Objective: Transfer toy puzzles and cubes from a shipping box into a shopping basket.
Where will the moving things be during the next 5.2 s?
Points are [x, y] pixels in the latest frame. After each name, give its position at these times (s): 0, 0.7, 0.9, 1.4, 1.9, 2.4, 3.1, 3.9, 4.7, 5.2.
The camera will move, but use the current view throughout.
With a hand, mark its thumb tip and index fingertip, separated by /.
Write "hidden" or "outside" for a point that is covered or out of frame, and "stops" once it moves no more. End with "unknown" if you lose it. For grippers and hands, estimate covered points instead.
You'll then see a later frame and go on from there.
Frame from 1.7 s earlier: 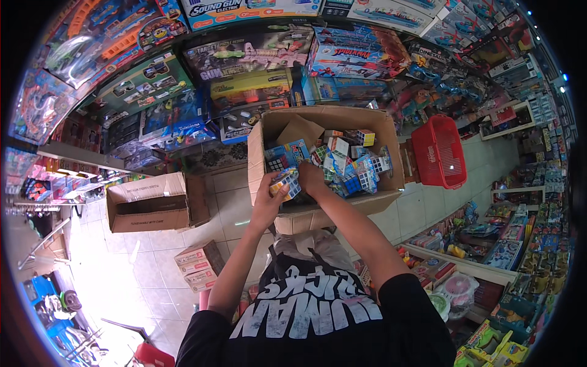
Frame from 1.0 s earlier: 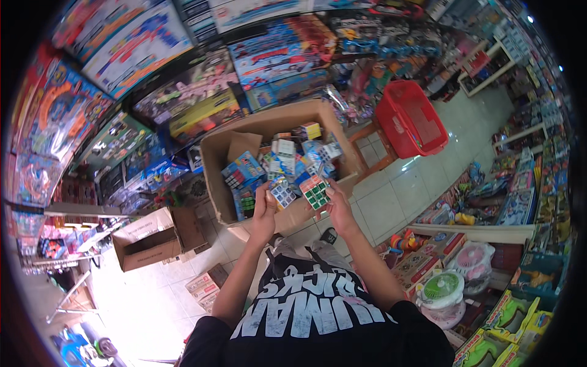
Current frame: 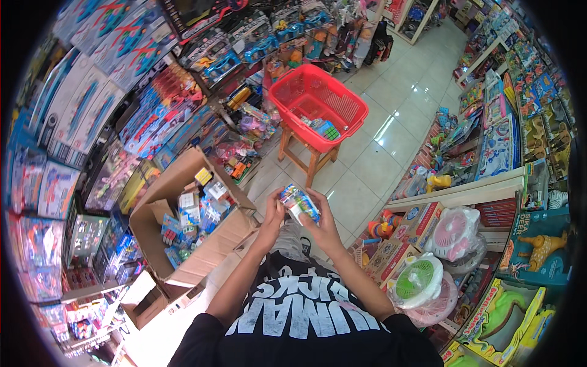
small packaged cube with white face: [291, 197] [300, 135] [308, 117] [306, 122] [307, 140] [312, 132] [318, 124] [318, 124] hidden hidden
small packaged cube with green face: [305, 207] [305, 142] [313, 125] [310, 126] [313, 138] [317, 130] [322, 123] [322, 123] hidden hidden
left hand: [282, 204]/[281, 189] [303, 139]/[299, 136] [311, 124]/[307, 121] [310, 120]/[306, 123] [306, 143]/[299, 148] [306, 133]/[298, 131] [284, 200]/[282, 204] [286, 240]/[283, 240] [239, 289]/[241, 288] [172, 274]/[175, 273]
right hand: [304, 213]/[307, 192] [307, 143]/[311, 140] [315, 124]/[316, 123] [310, 119]/[309, 124] [310, 137]/[311, 135] [316, 132]/[316, 127] [361, 189]/[366, 187] [342, 272]/[340, 273] [323, 260]/[324, 262] [292, 239]/[292, 238]

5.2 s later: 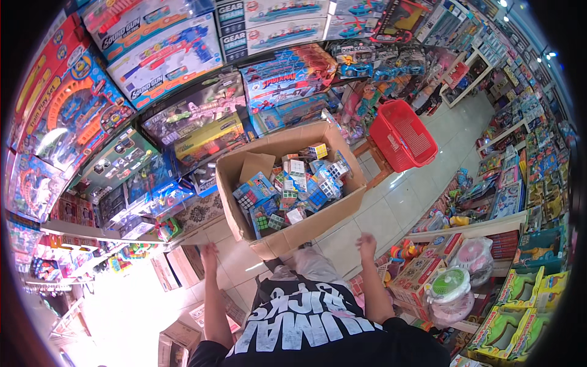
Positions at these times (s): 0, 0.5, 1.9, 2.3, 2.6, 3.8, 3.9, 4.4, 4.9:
yellow cube in blister pack: [295, 171] [295, 171] [289, 171] [287, 168] [287, 160] [278, 174] [276, 173] [283, 182] [329, 206]
orange cube in white Magic pack: hidden hidden hidden hidden hidden [318, 150] [323, 155] [314, 185] [358, 207]
left hand: [212, 244]/[215, 245] [263, 178]/[264, 175] [277, 178]/[280, 180] [280, 173]/[284, 176] [272, 161]/[284, 169] [272, 169]/[273, 166] [267, 170]/[269, 166] [282, 196]/[278, 182] [330, 219]/[324, 201]
right hand: [363, 235]/[362, 235] [323, 171]/[323, 166] [306, 186]/[311, 172] [293, 182]/[298, 179] [291, 187]/[291, 179] [318, 162]/[328, 163] [322, 168]/[331, 165] [311, 200]/[320, 197] [361, 219]/[362, 213]

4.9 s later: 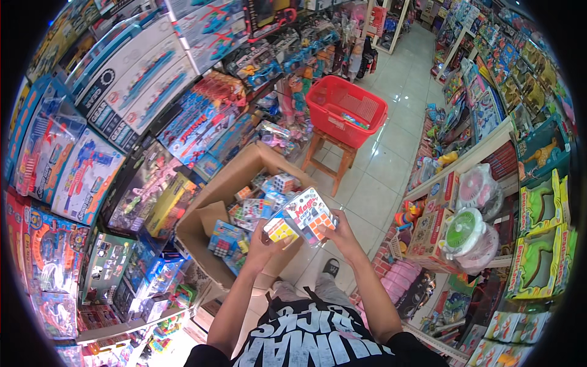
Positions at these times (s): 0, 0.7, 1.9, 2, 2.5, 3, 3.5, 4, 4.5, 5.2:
yellow cube in blister pack: [282, 229] [362, 217] [354, 115] [353, 113] [337, 118] [341, 126] [341, 109] stops
orange cube in white Magic pack: [311, 217] [367, 195] [345, 101] [343, 100] [328, 114] [331, 118] [330, 107] stops
left hand: [290, 240]/[278, 224] [358, 203]/[354, 202] [342, 107]/[337, 111] [340, 106]/[334, 110] [327, 123]/[324, 126] [330, 128]/[325, 134] [325, 113]/[319, 114] [331, 206]/[326, 209] [338, 209]/[331, 212] [327, 260]/[325, 264]
right hand: [321, 226]/[324, 216] [375, 203]/[371, 198] [353, 105]/[354, 113] [350, 102]/[351, 112] [333, 116]/[338, 115] [343, 129]/[345, 122] [368, 108]/[368, 106] [388, 209]/[389, 208] [390, 216]/[390, 218] [390, 262]/[390, 265]

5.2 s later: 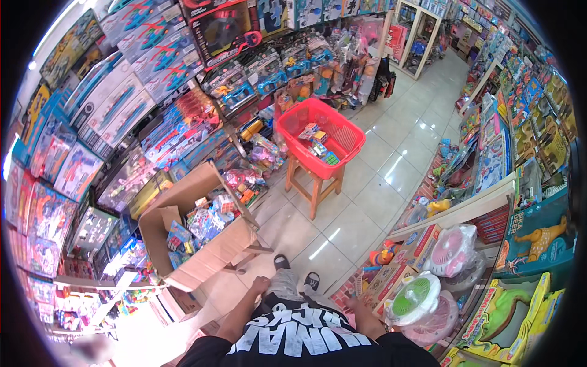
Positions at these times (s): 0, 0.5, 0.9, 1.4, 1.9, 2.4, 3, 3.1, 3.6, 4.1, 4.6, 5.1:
cube on blue backing card: [168, 217] [168, 217] [168, 217] [168, 217] [169, 216] [158, 229] [150, 233] [155, 236] [158, 254] [167, 250] [228, 267] [295, 239]
cube on blue backing card: [178, 237] [178, 237] [178, 237] [178, 237] [178, 237] [181, 235] [185, 233] [186, 232] [181, 226] [186, 263] [234, 257] [289, 238]
left hand: [271, 280]/[271, 283] [249, 310]/[248, 311] [227, 312]/[228, 310] [163, 271]/[167, 270] [164, 226]/[168, 225] [154, 226]/[167, 224] [151, 236]/[153, 233] [154, 239]/[154, 235] [159, 256]/[154, 242] [174, 269]/[176, 255] [210, 259]/[222, 247] [275, 243]/[274, 230]
right hand: [341, 300]/[342, 303] [335, 279]/[337, 282] [304, 276]/[305, 278] [263, 217]/[265, 213] [184, 217]/[188, 210] [182, 230]/[177, 229] [193, 232]/[196, 226] [187, 231]/[190, 225] [192, 219]/[200, 210] [198, 252]/[201, 249] [245, 249]/[249, 237] [302, 236]/[312, 220]

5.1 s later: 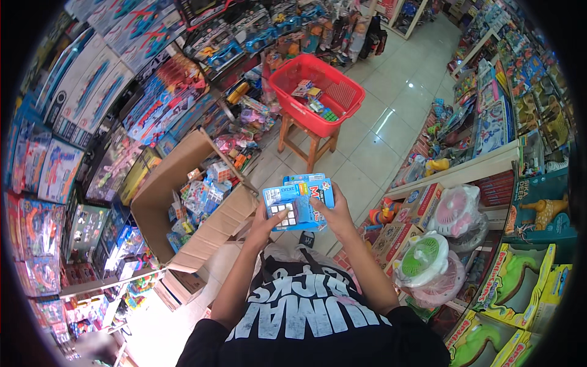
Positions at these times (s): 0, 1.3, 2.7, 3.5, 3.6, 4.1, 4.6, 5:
cube on blue backing card: [305, 204] [334, 115] [325, 105] [332, 105] [332, 105] [332, 105] hidden hidden
cube on blue backing card: [297, 203] [326, 100] [300, 98] [302, 96] [302, 96] [302, 96] hidden hidden
left hand: [284, 210]/[280, 195] [319, 103]/[308, 92] [299, 107]/[294, 100] [286, 189]/[281, 192] [285, 188]/[282, 193] [285, 229]/[281, 228] [257, 268]/[255, 273] [242, 284]/[240, 285]
right hand: [312, 200]/[320, 181] [341, 109]/[342, 102] [339, 110]/[340, 107] [360, 216]/[361, 215] [357, 208]/[358, 210] [349, 248]/[351, 248] [340, 246]/[340, 248] [304, 242]/[306, 243]

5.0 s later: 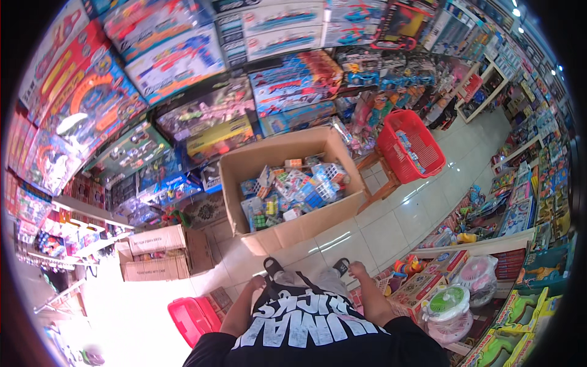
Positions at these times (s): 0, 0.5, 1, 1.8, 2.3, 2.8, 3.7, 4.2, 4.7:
green-faced cube in blister pack: hidden [264, 180] [264, 180] [264, 177] [262, 181] [253, 182] [317, 190] [398, 211] [417, 204]
orange, white and green packaged cube: [293, 163] [293, 163] [293, 163] [293, 163] [301, 164] [273, 171] [312, 215] [388, 233] [405, 222]
left hand: [268, 285]/[265, 284] [229, 275]/[231, 278] [227, 182]/[225, 176] [257, 180]/[257, 181] [254, 183]/[254, 180] [245, 192]/[246, 189] [294, 221]/[289, 217] [378, 239]/[372, 203] [415, 218]/[410, 197]
right hand: [348, 266]/[348, 267] [353, 243]/[351, 241] [305, 174]/[304, 167] [271, 197]/[267, 190] [313, 165]/[311, 162] [282, 189]/[282, 186] [312, 232]/[329, 220] [397, 233]/[405, 207] [414, 213]/[418, 203]

